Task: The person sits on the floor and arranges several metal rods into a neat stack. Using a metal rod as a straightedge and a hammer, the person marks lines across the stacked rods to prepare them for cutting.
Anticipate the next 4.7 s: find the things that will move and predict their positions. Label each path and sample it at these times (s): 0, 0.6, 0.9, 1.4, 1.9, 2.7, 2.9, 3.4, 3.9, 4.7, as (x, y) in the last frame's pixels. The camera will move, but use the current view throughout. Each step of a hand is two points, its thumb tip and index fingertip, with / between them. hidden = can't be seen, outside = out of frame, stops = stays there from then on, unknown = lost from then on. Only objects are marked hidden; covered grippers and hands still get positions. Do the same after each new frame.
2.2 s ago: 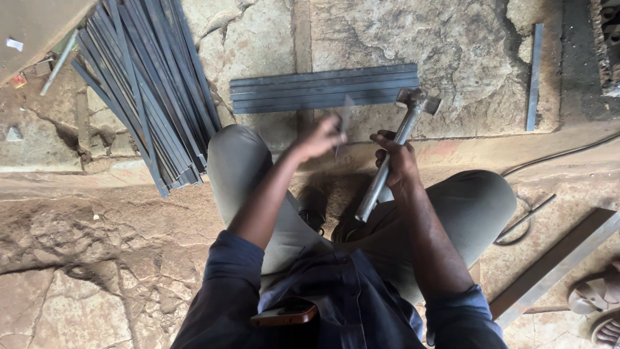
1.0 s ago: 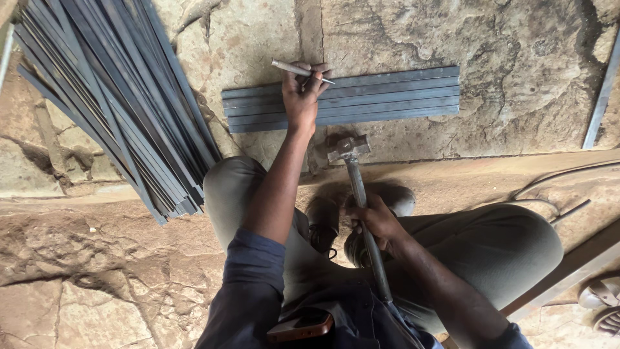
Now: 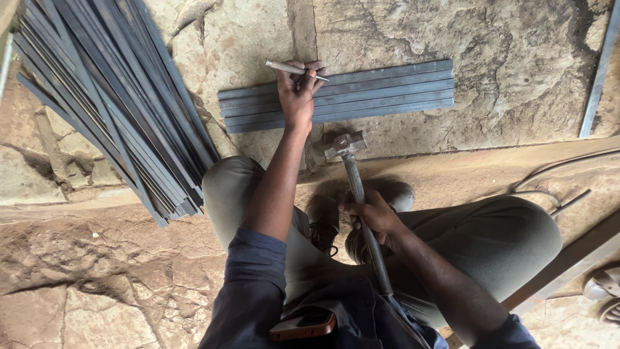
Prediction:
steel-handled hammer: (357, 189) (357, 189) (355, 190) (360, 186) (432, 150) (379, 174) (368, 176) (366, 169) stops
pointed metal punch: (296, 71) (297, 70) (303, 67) (316, 63) (326, 68) (297, 67) (294, 73) (295, 74) stops
left hand: (311, 71)/(301, 66) (313, 72)/(303, 66) (319, 69)/(313, 64) (328, 70)/(323, 63) (336, 70)/(329, 64) (314, 67)/(305, 61) (309, 71)/(298, 66) (311, 75)/(300, 69) (313, 76)/(303, 70) (315, 76)/(306, 71)
right hand: (343, 208)/(344, 205) (342, 208)/(346, 207) (339, 204)/(342, 190) (356, 178)/(348, 176) (426, 173)/(440, 144) (372, 170)/(371, 185) (365, 167)/(361, 186) (360, 160)/(355, 175) stops

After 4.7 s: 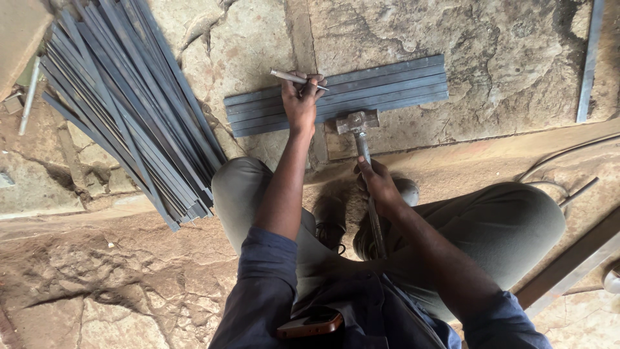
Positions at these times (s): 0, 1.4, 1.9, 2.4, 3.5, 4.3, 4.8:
steel-handled hammer: (366, 166) (464, 126) (379, 113) (368, 172) (365, 164) (366, 164) (387, 163)
pointed metal punch: (298, 80) (324, 79) (326, 91) (290, 83) (298, 85) (314, 82) (309, 77)
left hand: (313, 80)/(304, 75) (331, 80)/(328, 79) (329, 88)/(328, 86) (304, 80)/(295, 78) (312, 84)/(305, 81) (326, 86)/(324, 82) (321, 82)/(316, 76)
right hand: (361, 158)/(356, 174) (448, 147)/(440, 139) (367, 131)/(376, 133) (353, 166)/(358, 176) (350, 163)/(358, 172) (353, 163)/(358, 172) (373, 160)/(375, 172)

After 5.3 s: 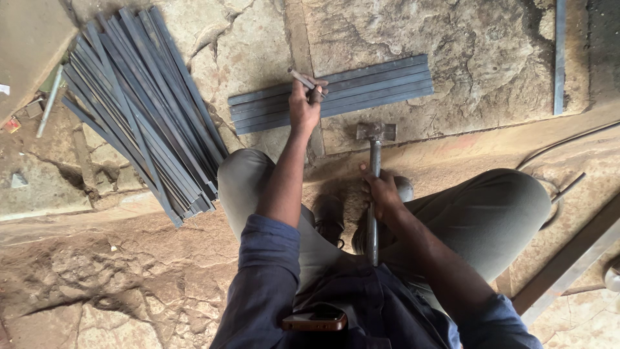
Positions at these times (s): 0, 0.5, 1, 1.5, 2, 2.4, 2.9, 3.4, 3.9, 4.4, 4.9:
steel-handled hammer: (375, 174) (497, 102) (377, 123) (366, 154) (365, 156) (365, 156) (363, 159) (535, 110) (393, 122) (371, 156) (369, 156)
pointed metal punch: (305, 81) (327, 92) (318, 90) (293, 99) (300, 98) (300, 97) (303, 98) (334, 98) (327, 103) (294, 105) (300, 104)
left hand: (318, 86)/(315, 81) (331, 92)/(333, 85) (324, 90)/(323, 85) (306, 96)/(298, 96) (314, 97)/(306, 94) (314, 96)/(307, 94) (318, 97)/(312, 94) (335, 97)/(339, 90) (329, 105)/(332, 96) (308, 102)/(301, 102) (315, 103)/(307, 100)
right hand: (362, 166)/(366, 176) (433, 140)/(431, 135) (360, 141)/(368, 147) (353, 153)/(358, 162) (350, 158)/(356, 166) (350, 158)/(356, 166) (351, 159)/(357, 168) (489, 147)/(458, 131) (374, 140)/(383, 146) (354, 157)/(362, 165) (352, 157)/(359, 165)

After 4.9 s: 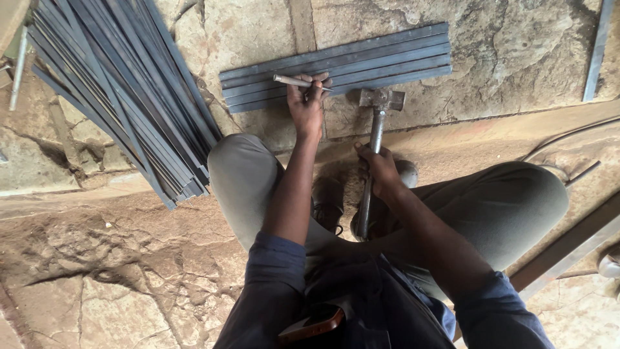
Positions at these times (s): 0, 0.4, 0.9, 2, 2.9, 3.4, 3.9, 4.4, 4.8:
steel-handled hammer: (375, 144) (376, 146) (377, 148) outside (414, 157) (415, 156) stops
pointed metal punch: (301, 83) (302, 83) (302, 83) (341, 95) (290, 66) (309, 85) (313, 92) (305, 83) (312, 97)
left hand: (317, 83)/(309, 79) (318, 83)/(309, 79) (319, 84)/(310, 81) (343, 92)/(341, 82) (309, 70)/(303, 74) (298, 90)/(301, 82) (300, 101)/(307, 82) (316, 97)/(302, 87) (321, 108)/(310, 96)
right hand: (357, 145)/(364, 154) (358, 145)/(363, 154) (359, 147)/(363, 155) (519, 191)/(462, 160) (395, 152)/(400, 158) (396, 153)/(398, 156) stops

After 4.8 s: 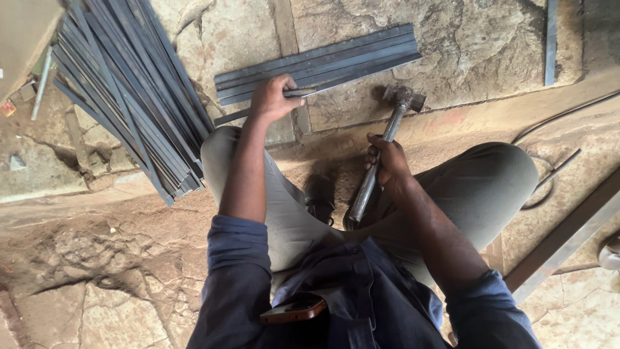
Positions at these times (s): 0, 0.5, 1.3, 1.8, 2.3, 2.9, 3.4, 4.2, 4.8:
steel-handled hammer: (389, 136) (391, 139) (390, 140) (391, 141) (387, 138) (385, 139) (386, 139) (359, 210) (370, 208)
pointed metal punch: (294, 93) (296, 85) (306, 88) (287, 90) (292, 91) (295, 90) (295, 81) (305, 69) (341, 122)
single blue-grey flat metal strip: (319, 88) (319, 83) (349, 93) (310, 90) (314, 86) stops
left hand: (302, 103)/(293, 92) (303, 92)/(296, 91) (321, 98)/(309, 78) (296, 101)/(293, 89) (293, 99)/(289, 86) (296, 95)/(296, 80) (298, 83)/(293, 79) (312, 73)/(302, 67) (349, 120)/(346, 111)
right hand: (369, 135)/(371, 138) (370, 136)/(372, 139) (371, 135)/(374, 139) (370, 137)/(371, 140) (368, 136)/(369, 139) (367, 136)/(368, 140) (368, 138)/(369, 141) (341, 206)/(348, 179) (344, 138)/(342, 128)

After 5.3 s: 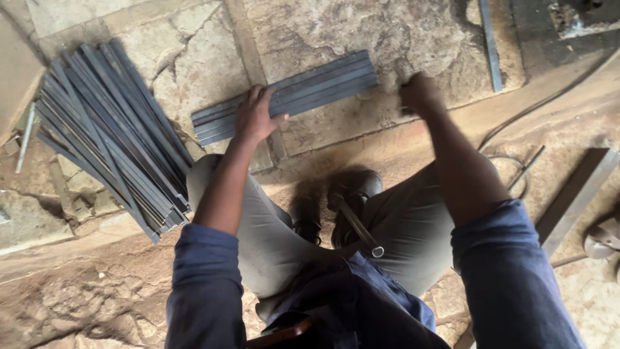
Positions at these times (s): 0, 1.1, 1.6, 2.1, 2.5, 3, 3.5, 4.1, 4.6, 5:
pointed metal punch: (415, 95) (415, 74) (416, 74) (416, 80) (407, 68) (407, 69) (406, 54) (402, 57) (391, 71) (384, 72)
row of blue-grey flat metal strips: (285, 97) (282, 79) (286, 82) (304, 93) (312, 92) (311, 94) (315, 91) (343, 97) (348, 94) (347, 88)
single blue-grey flat metal strip: (289, 111) (292, 87) (296, 89) (315, 95) (323, 93) (323, 96) (325, 94) (343, 87) (348, 84) (346, 76)
left hand: (288, 118)/(273, 89) (295, 102)/(256, 80) (300, 100)/(264, 83) (319, 96)/(281, 88) (310, 88)/(289, 63) (283, 90)/(310, 77) (292, 123)/(328, 97) (345, 124)/(335, 85) (355, 117)/(339, 78) (357, 109)/(339, 71)
right hand: (401, 99)/(405, 100) (384, 80)/(388, 70) (403, 81)/(416, 60) (409, 80)/(421, 72) (407, 74)/(399, 63) (405, 74)/(399, 64) (404, 60)/(400, 52) (400, 64)/(398, 54) (389, 84)/(381, 78) (378, 89)/(375, 76)

